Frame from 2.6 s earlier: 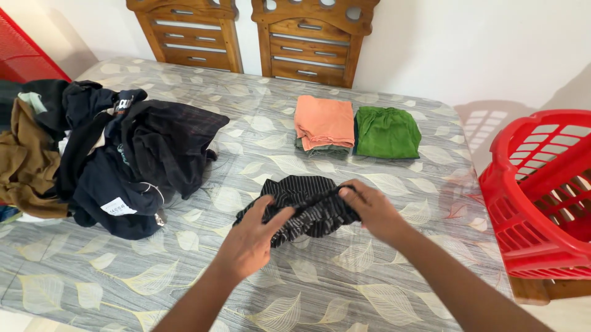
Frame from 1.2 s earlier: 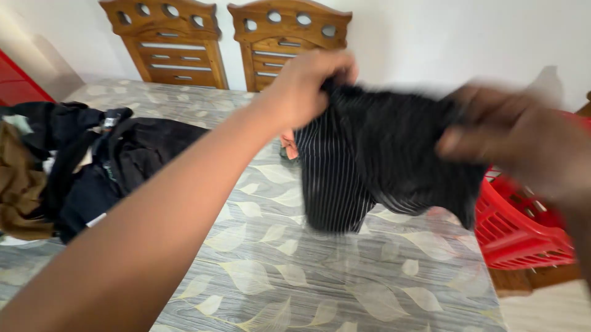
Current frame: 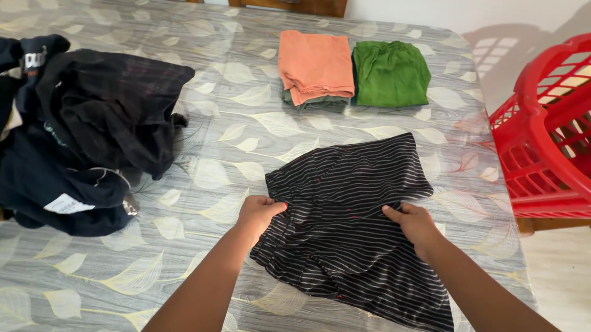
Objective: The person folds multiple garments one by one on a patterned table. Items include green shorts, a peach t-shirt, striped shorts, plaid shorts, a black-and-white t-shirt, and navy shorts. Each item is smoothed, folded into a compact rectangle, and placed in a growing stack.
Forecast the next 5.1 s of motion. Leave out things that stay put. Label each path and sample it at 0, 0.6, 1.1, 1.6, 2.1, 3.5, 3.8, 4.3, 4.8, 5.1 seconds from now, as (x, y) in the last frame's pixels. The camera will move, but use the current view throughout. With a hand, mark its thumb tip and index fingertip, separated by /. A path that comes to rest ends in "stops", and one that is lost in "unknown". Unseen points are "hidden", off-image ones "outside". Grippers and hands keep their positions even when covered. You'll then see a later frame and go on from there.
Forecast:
black pinstriped shorts: (351, 221) (374, 92) (330, 221) (327, 214) (326, 214) (344, 207) (373, 201) (385, 209) (385, 218) (389, 221)
left hand: (283, 203)/(276, 210) (272, 106)/(280, 75) (242, 262)/(253, 234) (256, 227)/(266, 209) (247, 233)/(253, 217) (266, 209)/(253, 201) (349, 182)/(316, 161) (347, 192)/(349, 168) (336, 215)/(334, 202) (341, 203)/(335, 201)
right hand: (385, 209)/(383, 215) (478, 124)/(485, 109) (386, 282)/(379, 261) (393, 229)/(423, 206) (418, 205)/(415, 204) (307, 224)/(322, 192) (332, 237)/(359, 198) (407, 218)/(409, 213) (401, 245)/(404, 268) (418, 252)/(415, 268)

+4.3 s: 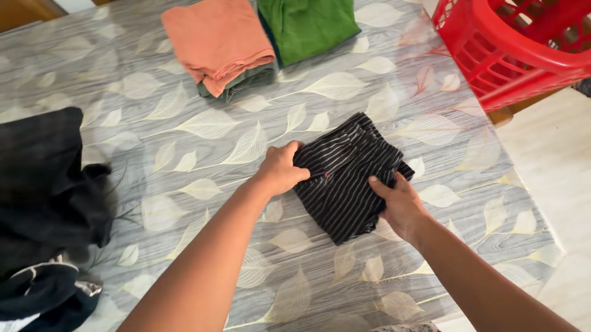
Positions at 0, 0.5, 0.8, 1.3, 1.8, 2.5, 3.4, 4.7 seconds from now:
black pinstriped shorts: (351, 177) (354, 187) (358, 189) (360, 191) (364, 187) (363, 184) outside outside
left hand: (306, 176)/(300, 147) (301, 207)/(296, 193) (303, 192)/(295, 192) (315, 208)/(305, 192) (308, 219)/(305, 197) (332, 195)/(306, 170) (301, 32)/outside outside
right hand: (375, 178)/(376, 170) (378, 207)/(389, 226) (397, 208)/(399, 223) (393, 207)/(403, 219) (396, 151)/(414, 156) (373, 191)/(404, 168) outside (304, 22)/outside

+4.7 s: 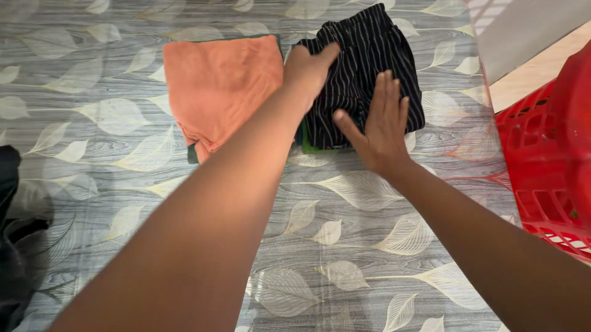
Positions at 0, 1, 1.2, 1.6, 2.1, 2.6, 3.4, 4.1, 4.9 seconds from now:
black pinstriped shorts: (360, 78) (344, 102) stops
dark plaid shorts: (17, 240) (17, 240) (17, 240) outside (242, 246) (293, 279) (289, 308) (281, 280) (298, 205)
left hand: (336, 48)/(315, 59) (56, 205)/(30, 171) outside outside outside outside outside unknown
right hand: (336, 116)/(382, 75) (272, 159)/(292, 117) (178, 223)/(174, 174) outside outside outside outside outside outside

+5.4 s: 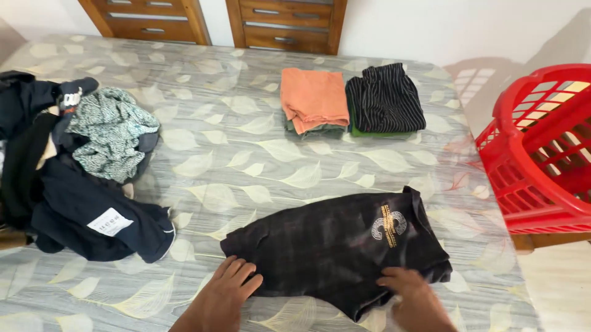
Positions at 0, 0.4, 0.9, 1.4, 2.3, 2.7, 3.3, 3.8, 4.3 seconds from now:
dark plaid shorts: (342, 251) (338, 255) (340, 258) (341, 254) (343, 236) (330, 233) (384, 250) (379, 248) (379, 234)
left hand: (238, 300)/(258, 278) (255, 247)/(246, 224) (253, 239)/(250, 233) (256, 234)/(250, 245) (256, 262)/(228, 243) (272, 227)/(263, 213) (354, 230)/(362, 204) (334, 239)/(327, 223) (331, 240)/(326, 227)
right hand: (404, 300)/(382, 274) (429, 249)/(438, 240) (443, 262)/(448, 260) (418, 211)/(422, 209) (315, 249)/(323, 214) (322, 243)/(322, 226) (404, 256)/(409, 245) (409, 243)/(421, 243) (408, 221)/(426, 214)

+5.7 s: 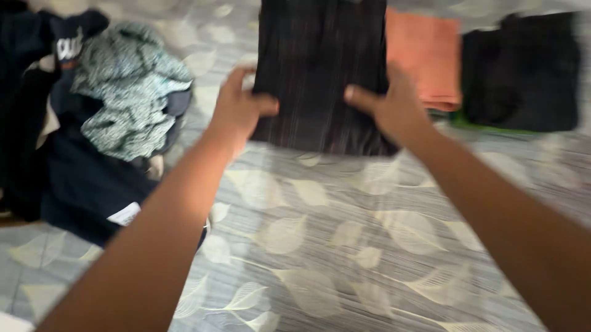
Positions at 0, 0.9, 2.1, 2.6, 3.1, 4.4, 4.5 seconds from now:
dark plaid shorts: (323, 76) (292, 44) (306, 98) stops
black-and-white printed t-shirt: (26, 124) (26, 124) outside (198, 155) (518, 251) (490, 216) (439, 204)
left hand: (277, 109)/(267, 74) (284, 101)/(273, 67) outside unknown
right hand: (348, 96)/(373, 68) (304, 98)/(317, 65) (244, 208)/(240, 173) outside outside (567, 275)/(552, 254) (573, 287)/(557, 264)

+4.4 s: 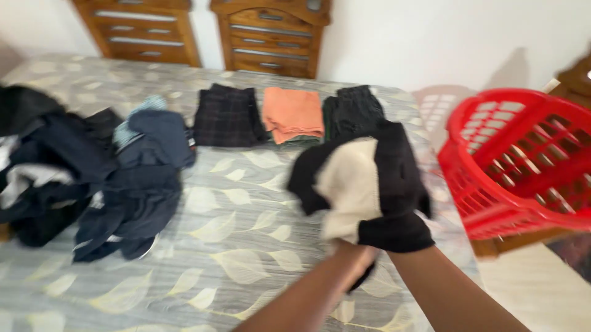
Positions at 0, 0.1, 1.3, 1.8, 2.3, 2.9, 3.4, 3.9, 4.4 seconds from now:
black-and-white printed t-shirt: (365, 189) (338, 190) (347, 264) (326, 190) (306, 241) (306, 245) (307, 240) stops
left hand: (397, 279)/(401, 270) (361, 231)/(361, 222) (337, 225)/(352, 222) (229, 119)/(240, 126) (201, 256)/(202, 243) (241, 238)/(240, 224) (256, 245)/(259, 235) (272, 293)/(279, 275) (264, 253)/(267, 246)
right hand: (390, 196)/(387, 192) (393, 201)/(389, 196) (367, 260)/(357, 252) (462, 162)/(456, 156) (424, 301)/(429, 299) (376, 266)/(382, 260) (365, 276)/(358, 264) (342, 305)/(324, 281) (343, 289)/(336, 279)

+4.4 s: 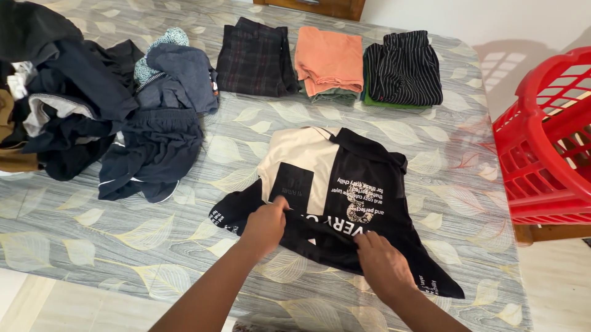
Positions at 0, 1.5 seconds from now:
left hand: (282, 215)/(285, 208) (279, 256)/(285, 253)

